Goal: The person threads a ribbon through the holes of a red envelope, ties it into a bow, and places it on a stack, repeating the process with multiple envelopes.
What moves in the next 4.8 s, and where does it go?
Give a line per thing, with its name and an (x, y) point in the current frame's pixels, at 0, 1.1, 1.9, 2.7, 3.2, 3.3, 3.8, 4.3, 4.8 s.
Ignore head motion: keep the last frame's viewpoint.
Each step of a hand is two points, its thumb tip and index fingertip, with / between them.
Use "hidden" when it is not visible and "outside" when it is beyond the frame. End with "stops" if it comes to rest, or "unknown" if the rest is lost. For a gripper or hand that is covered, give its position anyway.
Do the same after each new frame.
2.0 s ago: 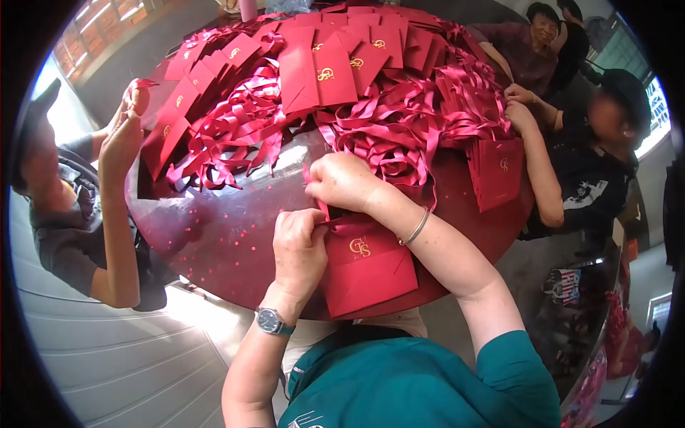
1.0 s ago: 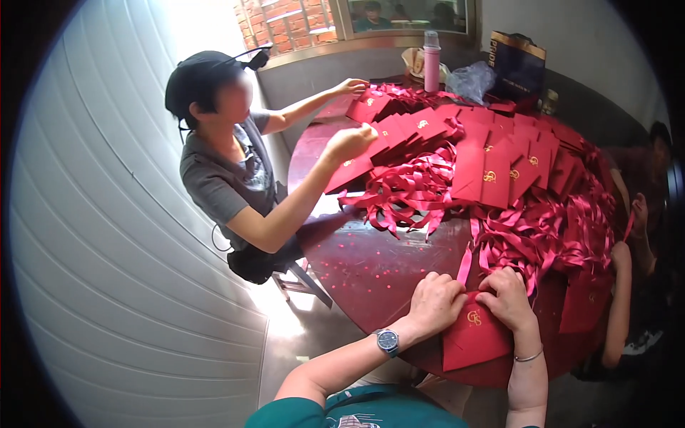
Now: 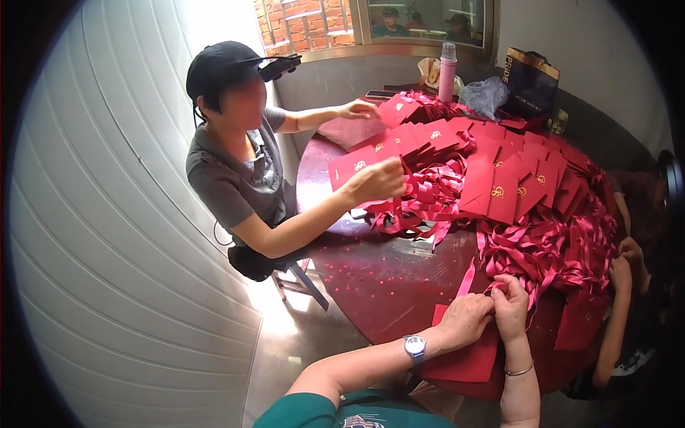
red paper bag with gold logo: (462, 349) (466, 342) (460, 291) (446, 314) (443, 333) (442, 332) (441, 328) (447, 327) (452, 330)
pink satin ribbon: (471, 278) (493, 285) (472, 238) (470, 257) (468, 280) (467, 280) (402, 268) (404, 266) (407, 273)
pink satin ribbon: hidden hidden hidden hidden (506, 288) (500, 286) (492, 286) (464, 277) (496, 348)
left hand: (488, 315)/(487, 310) (490, 310)/(490, 299) (446, 228)/(459, 234) (455, 283)/(455, 269) (454, 298)/(453, 288) (453, 297)/(453, 286) (450, 295)/(457, 281) (448, 292)/(453, 281) (453, 296)/(458, 294)
right hand: (494, 289)/(494, 278) (515, 279)/(517, 272) (486, 293)/(493, 261) (470, 302)/(485, 271) (494, 301)/(500, 296) (497, 299)/(503, 296) (505, 301)/(513, 295) (470, 275)/(469, 267) (445, 273)/(447, 269)

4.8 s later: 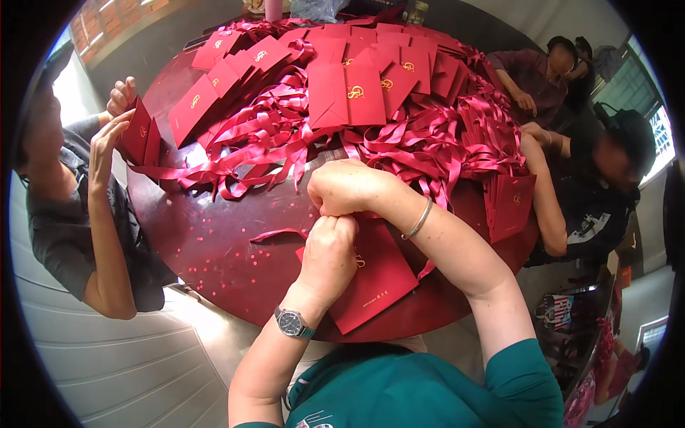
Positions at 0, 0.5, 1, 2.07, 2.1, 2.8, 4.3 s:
pink satin ribbon: (278, 233) (346, 194) (346, 193) (352, 203) (353, 203) (360, 203) (357, 198)
pink satin ribbon: (426, 270) (443, 232) (436, 238) (363, 229) (364, 229) (341, 219) (391, 248)
left hand: (345, 235)/(350, 230) (342, 229)/(344, 214) (341, 226)/(344, 216) (343, 229)/(352, 220) (343, 229)/(352, 221) (298, 207)/(300, 202) (298, 257)/(293, 243)
right hand: (324, 211)/(325, 205) (373, 222)/(370, 216) (365, 227)/(366, 224) (356, 249)/(362, 220) (357, 249)/(363, 220) (362, 250)/(368, 223) (419, 283)/(423, 268)

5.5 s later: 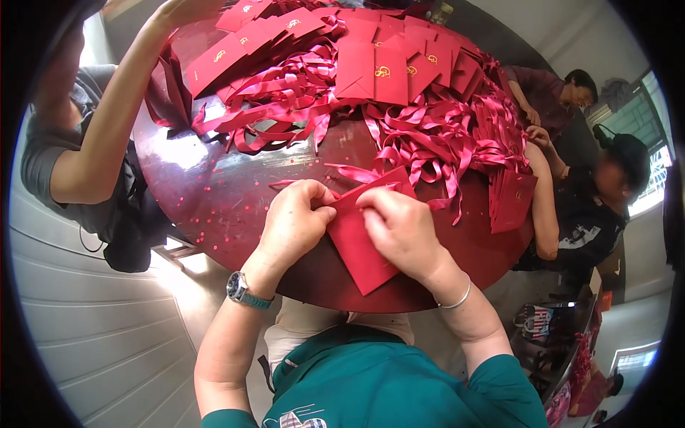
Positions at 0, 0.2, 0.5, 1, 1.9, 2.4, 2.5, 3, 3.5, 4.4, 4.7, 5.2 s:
red paper bag with gold logo: (371, 230) (375, 231) (383, 228) (398, 226) (396, 203) (396, 202) (398, 198) (404, 205) (392, 232) (408, 245) (408, 258) (404, 266)
pink satin ribbon: (291, 184) (295, 171) (316, 164) (348, 154) (338, 148) (332, 154) (327, 165) (330, 164) (349, 165) (348, 187) (335, 178) (353, 180)
pink satin ribbon: (364, 179) (364, 171) (371, 175) (386, 178) (381, 178) (380, 176) (382, 174) (404, 205) (403, 235) (400, 217) (401, 222) (404, 227)
left hand: (327, 211)/(323, 201) (332, 197)/(330, 190) (352, 188)/(354, 181) (369, 188)/(370, 185) (365, 179)/(369, 177) (368, 183)/(371, 176) (367, 184)/(366, 175) (371, 186)/(374, 174) (370, 208)/(374, 207) (314, 139)/(317, 123) (391, 214)/(390, 212) (394, 223)/(398, 221)
right hand: (367, 211)/(364, 203) (382, 190)/(373, 180) (381, 180)/(384, 172) (393, 182)/(397, 176) (385, 182)/(390, 181) (385, 180)/(389, 182) (384, 181)/(388, 182) (402, 168)/(402, 149) (386, 207)/(391, 199) (411, 177)/(408, 171) (399, 198)/(404, 195) (394, 200)/(397, 205)

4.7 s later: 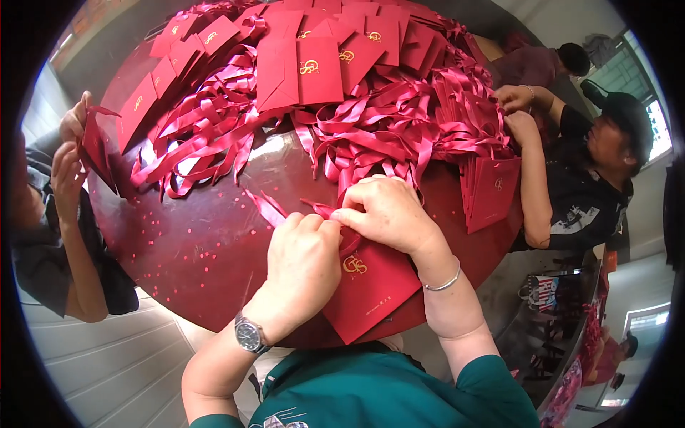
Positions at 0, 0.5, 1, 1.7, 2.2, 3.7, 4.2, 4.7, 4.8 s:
red paper bag with gold logo: (364, 280) (358, 291) (354, 279) (400, 218) (476, 191) (503, 202) stops
pink satin ribbon: (265, 209) (284, 208) (261, 219) (383, 157) (461, 147) hidden hidden hidden hidden
pink satin ribbon: (348, 244) (351, 250) (340, 237) (409, 162) (474, 156) hidden hidden hidden hidden
red paper bag with gold logo: (300, 72) (300, 72) (300, 72) (300, 72) (300, 72) (277, 63) (347, 225) (309, 205) (293, 213)
pink satin ribbon: hidden hidden hidden hidden hidden (373, 184) (384, 177) (356, 161) (360, 159)
left hand: (332, 239)/(330, 238) (335, 251)/(338, 249) (325, 245)/(322, 243) (225, 206)/(216, 184) (270, 214)/(267, 195) (260, 73)/(257, 70) (308, 230)/(303, 198) (289, 197)/(283, 158) (279, 194)/(271, 153)
right hand: (343, 216)/(352, 209) (337, 220)/(345, 221) (339, 175)/(344, 185) (456, 211)/(457, 190) (515, 187)/(516, 183) (376, 192)/(374, 178) (375, 188)/(376, 182) (342, 184)/(344, 181) (346, 184)/(347, 178)

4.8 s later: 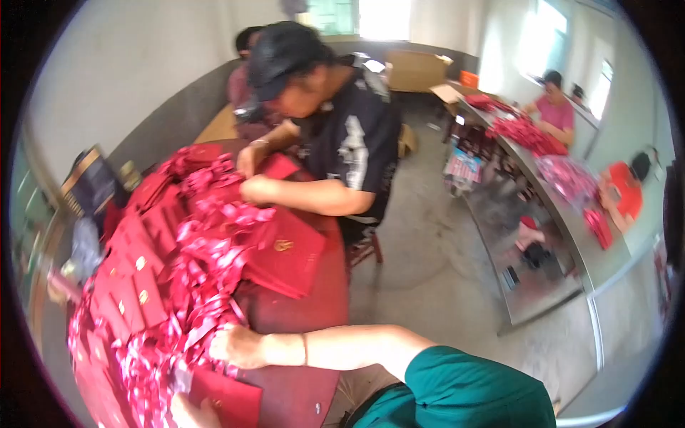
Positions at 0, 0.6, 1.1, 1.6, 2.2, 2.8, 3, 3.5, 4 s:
red paper bag with gold logo: (223, 402) (247, 411) (239, 411) (242, 409) (243, 410) (247, 412) (242, 406) (243, 412) (244, 411)
pink satin ribbon: (210, 342) (184, 371) (208, 377) (211, 378) (214, 354) (214, 358) (210, 378) (212, 391) (213, 392)
left hand: (209, 401)/(181, 389) (219, 398)/(212, 398) (215, 398)/(210, 393) (215, 396)/(209, 391) (218, 397)/(213, 393) (217, 398)/(211, 394) (218, 400)/(213, 396) (219, 403)/(217, 392) (222, 402)/(221, 394)
right hand: (221, 361)/(219, 357) (194, 379)/(185, 378) (211, 381)/(205, 377) (216, 379)/(207, 376) (217, 385)/(212, 385) (218, 387)/(214, 388) (215, 381)/(210, 380) (216, 389)/(209, 392) (220, 391)/(210, 394)

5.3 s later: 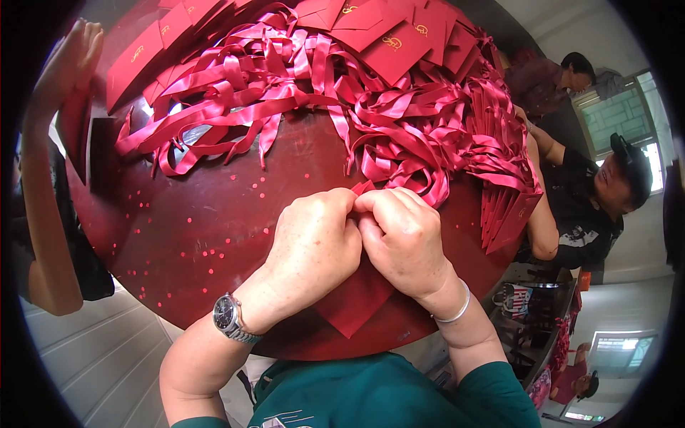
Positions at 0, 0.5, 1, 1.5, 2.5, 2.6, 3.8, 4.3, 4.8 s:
red paper bag with gold logo: (352, 273) (352, 273) (350, 271) (352, 264) (352, 264) (351, 264) (352, 257) (347, 266) (345, 279)
pink satin ribbon: (362, 199) (361, 201) (362, 202) (372, 217) (370, 208) (372, 207) (397, 186) (409, 202) hidden
left hand: (346, 220)/(347, 217) (344, 220)/(350, 211) (343, 220)/(353, 209) (339, 217)/(347, 198) (339, 212)/(347, 194) (337, 211)/(344, 192) (336, 210)/(341, 191) (332, 219)/(339, 201) (342, 228)/(351, 214)
right hand: (367, 212)/(361, 207) (367, 212)/(361, 207) (366, 212)/(362, 204) (365, 217)/(370, 201) (361, 205)/(364, 202) (363, 206)/(366, 201) (400, 174)/(394, 188) (435, 153)/(421, 163) unknown

